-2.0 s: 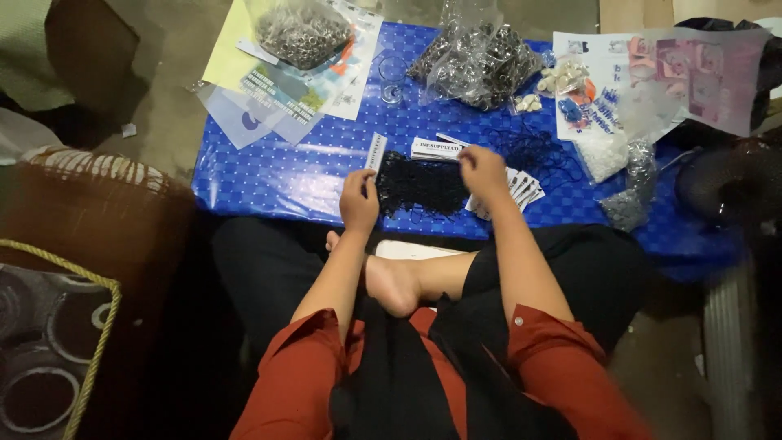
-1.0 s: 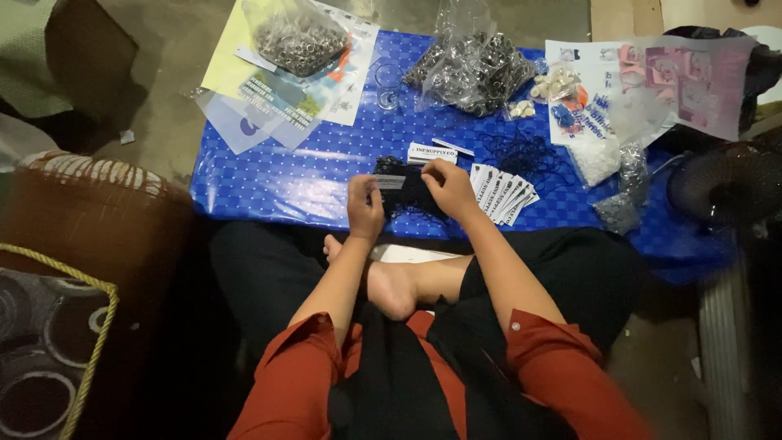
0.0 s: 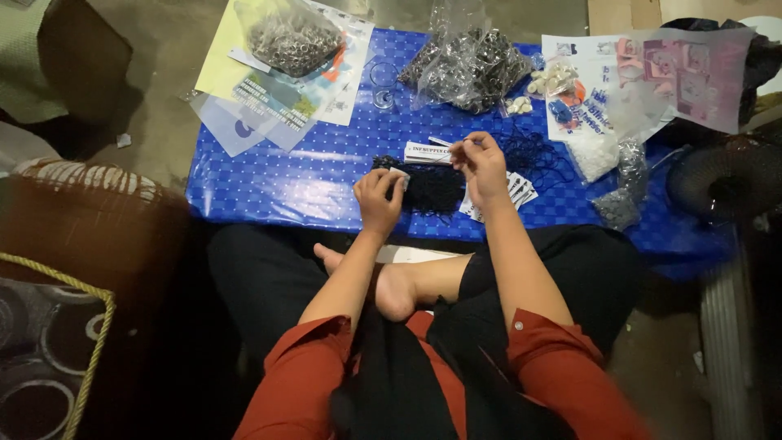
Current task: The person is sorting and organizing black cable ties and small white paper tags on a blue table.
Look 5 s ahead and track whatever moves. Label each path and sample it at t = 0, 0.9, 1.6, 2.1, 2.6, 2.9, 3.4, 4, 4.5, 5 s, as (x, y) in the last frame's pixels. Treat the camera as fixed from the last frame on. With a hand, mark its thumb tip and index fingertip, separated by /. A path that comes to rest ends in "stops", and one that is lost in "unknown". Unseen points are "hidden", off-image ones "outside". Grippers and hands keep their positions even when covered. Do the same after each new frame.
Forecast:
white paper tag: (397, 176) (398, 190) (402, 188) (407, 190) (412, 204) (409, 206) (411, 210) (412, 207) (444, 209) (488, 206)
thin black string tie: (430, 163) (411, 185) (409, 188) (426, 188) (415, 188) (415, 187) (415, 191) (434, 175) (499, 172) (532, 167)
left hand: (402, 179)/(400, 178) (400, 191)/(395, 190) (406, 194)/(402, 192) (402, 195)/(405, 194) (407, 200)/(405, 181) (408, 203)/(405, 181) (409, 203)/(412, 187) (409, 201)/(417, 197) (436, 225)/(446, 215) (474, 223)/(489, 210)
right hand: (465, 142)/(469, 139) (418, 188)/(411, 179) (409, 190)/(407, 189) (433, 192)/(431, 192) (417, 192)/(420, 194) (417, 192)/(420, 194) (417, 192)/(417, 193) (447, 167)/(447, 161) (540, 143)/(544, 140) (578, 136)/(582, 134)

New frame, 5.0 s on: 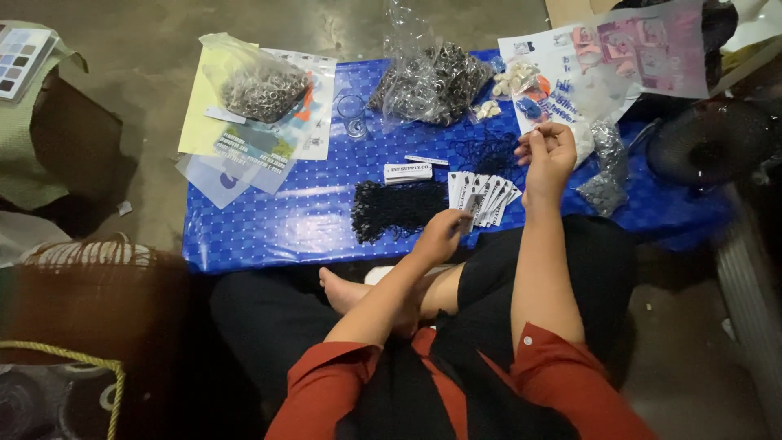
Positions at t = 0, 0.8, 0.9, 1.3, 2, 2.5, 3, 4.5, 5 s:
white paper tag: (469, 211) (446, 198) (437, 204) (419, 204) (398, 205) (411, 212) (437, 205) (455, 195) hidden
thin black string tie: (499, 169) (473, 159) (461, 164) (430, 170) (413, 178) (415, 188) (465, 180) (474, 160) hidden
left hand: (459, 230)/(470, 216) (442, 217)/(449, 205) (432, 219)/(444, 195) (414, 223)/(426, 192) (398, 223)/(400, 200) (404, 227)/(412, 207) (421, 221)/(434, 210) (438, 220)/(446, 204) (413, 208)/(410, 202)
right hand: (535, 131)/(538, 129) (505, 134)/(509, 131) (489, 140)/(492, 136) (442, 171)/(439, 158) (428, 177)/(427, 175) (414, 196)/(406, 188) (475, 182)/(481, 185) (482, 159)/(481, 153) (446, 177)/(443, 177)

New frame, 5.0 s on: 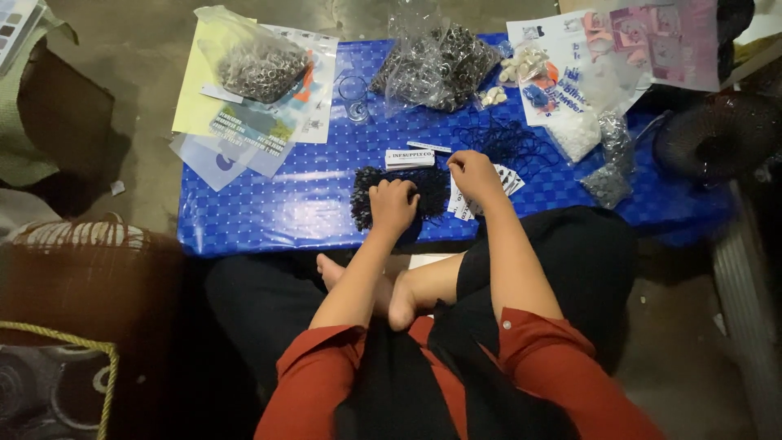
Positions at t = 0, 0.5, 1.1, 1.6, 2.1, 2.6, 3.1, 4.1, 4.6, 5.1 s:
white paper tag: hidden hidden hidden (411, 155) (409, 156) (404, 157) (393, 195) (397, 204) (398, 216) (413, 202)
thin black string tie: hidden (410, 182) (433, 165) (444, 161) (439, 163) (438, 166) (403, 187) (397, 201) (398, 212) hidden
left hand: (416, 197)/(412, 191) (412, 187)/(409, 174) (403, 201)/(404, 191) (392, 160)/(380, 153) (390, 162)/(381, 158) (379, 160)/(375, 158) (392, 201)/(389, 197) (390, 206)/(394, 200) (398, 210)/(399, 207) (310, 185)/(314, 183)
right hand: (451, 166)/(447, 166) (418, 189)/(406, 174) (465, 143)/(467, 136) (451, 151)/(458, 145) (446, 155)/(450, 149) (445, 158)/(448, 152) (400, 189)/(401, 186) (399, 206)/(395, 198) (401, 213)/(399, 214) (409, 199)/(408, 195)

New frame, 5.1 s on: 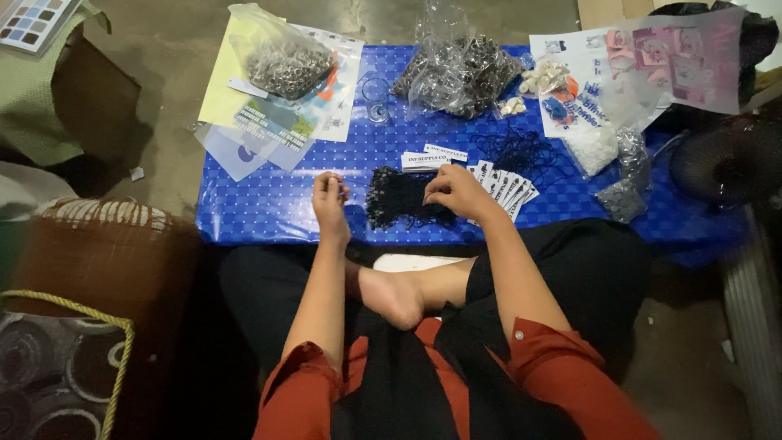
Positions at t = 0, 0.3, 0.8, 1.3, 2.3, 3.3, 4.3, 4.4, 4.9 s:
white paper tag: (431, 203) (432, 204) (502, 186) (498, 192) (492, 196) (486, 198) hidden hidden hidden
white paper tag: hidden hidden hidden hidden hidden (428, 159) (369, 215) (379, 213) (400, 220)
left hand: (332, 180)/(336, 178) (332, 183)/(334, 181) (402, 151)/(404, 150) (477, 159)/(482, 159) (503, 159)/(510, 109) (404, 172)/(402, 156) (368, 206)/(364, 188) (380, 206)/(376, 186) (400, 213)/(397, 195)
right hand: (428, 200)/(427, 196) (432, 207)/(431, 204) (498, 180)/(497, 172) (498, 182)/(503, 178) (495, 181)/(504, 175) (493, 174)/(506, 167) (414, 225)/(404, 222) (417, 230)/(404, 224) (415, 210)/(414, 206)

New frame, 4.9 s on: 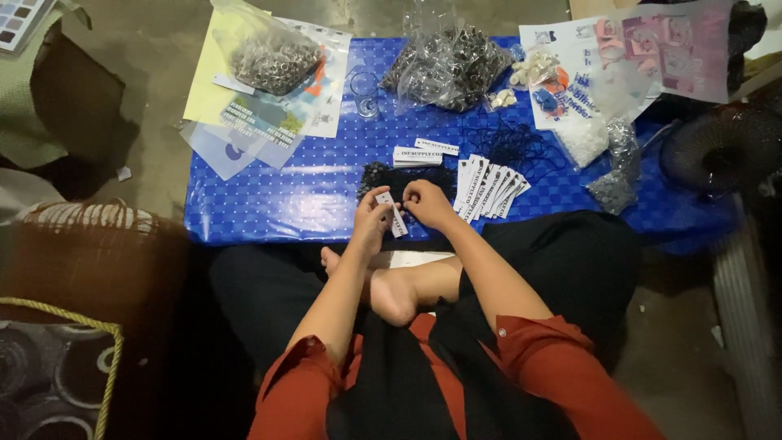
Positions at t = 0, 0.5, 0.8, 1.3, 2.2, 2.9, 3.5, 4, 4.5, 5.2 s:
white paper tag: (392, 214) (397, 223) (397, 225) (397, 222) (389, 215) (376, 212) (397, 221) (398, 229) (393, 227) (397, 222)
thin black string tie: (402, 200) (412, 182) (425, 174) (401, 197) (403, 192) (414, 181) (401, 191) (392, 203) (388, 201) (396, 198)
left hand: (392, 207)/(388, 188) (397, 217)/(400, 202) (398, 217)/(399, 202) (400, 208)/(403, 202) (391, 202)/(393, 201) (374, 203)/(378, 204) (396, 210)/(388, 198) stops
right hand: (406, 204)/(406, 200) (427, 160)/(431, 155) (467, 137)/(475, 134) (398, 198)/(401, 194) (414, 191)/(412, 193) (449, 165)/(450, 165) (402, 184)/(400, 184) (395, 203)/(390, 200) (393, 204)/(390, 208) (397, 204)/(392, 190)

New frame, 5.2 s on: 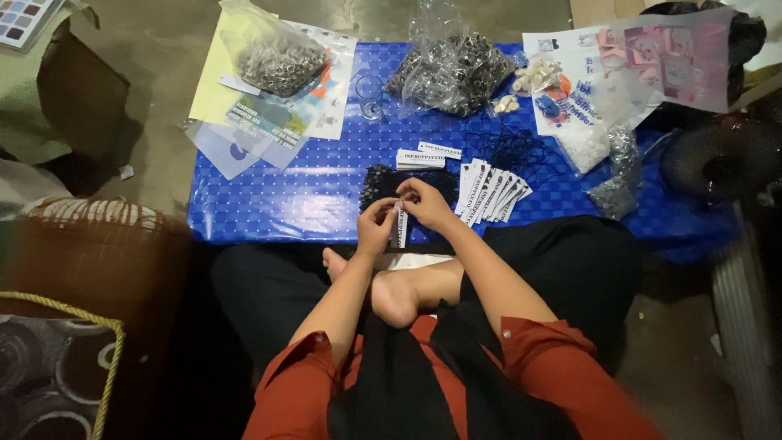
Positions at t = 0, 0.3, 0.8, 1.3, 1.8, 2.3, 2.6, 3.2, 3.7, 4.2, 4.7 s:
white paper tag: (400, 224) (399, 222) (397, 219) (400, 212) (412, 214) (476, 209) (483, 203) (476, 201) (479, 192) stops
thin black string tie: (400, 199) (400, 199) (401, 198) (426, 179) (448, 177) (515, 164) (520, 161) (511, 161) (512, 157) stops
left hand: (396, 209)/(397, 198) (395, 207)/(396, 198) (393, 205)/(395, 196) (395, 208)/(401, 204) (409, 217)/(409, 210) (466, 223)/(477, 207) (471, 222)/(480, 207) (468, 223)/(478, 216) (469, 218)/(479, 209) (467, 219)/(479, 205) (466, 216)/(478, 200)
right hand: (400, 205)/(396, 191) (399, 204)/(396, 193) (398, 202)/(400, 195) (448, 155)/(453, 153) (477, 141)/(485, 140) (548, 128)/(558, 131) (554, 130)/(561, 132) (540, 132)/(547, 134) (544, 136)/(553, 137) stops

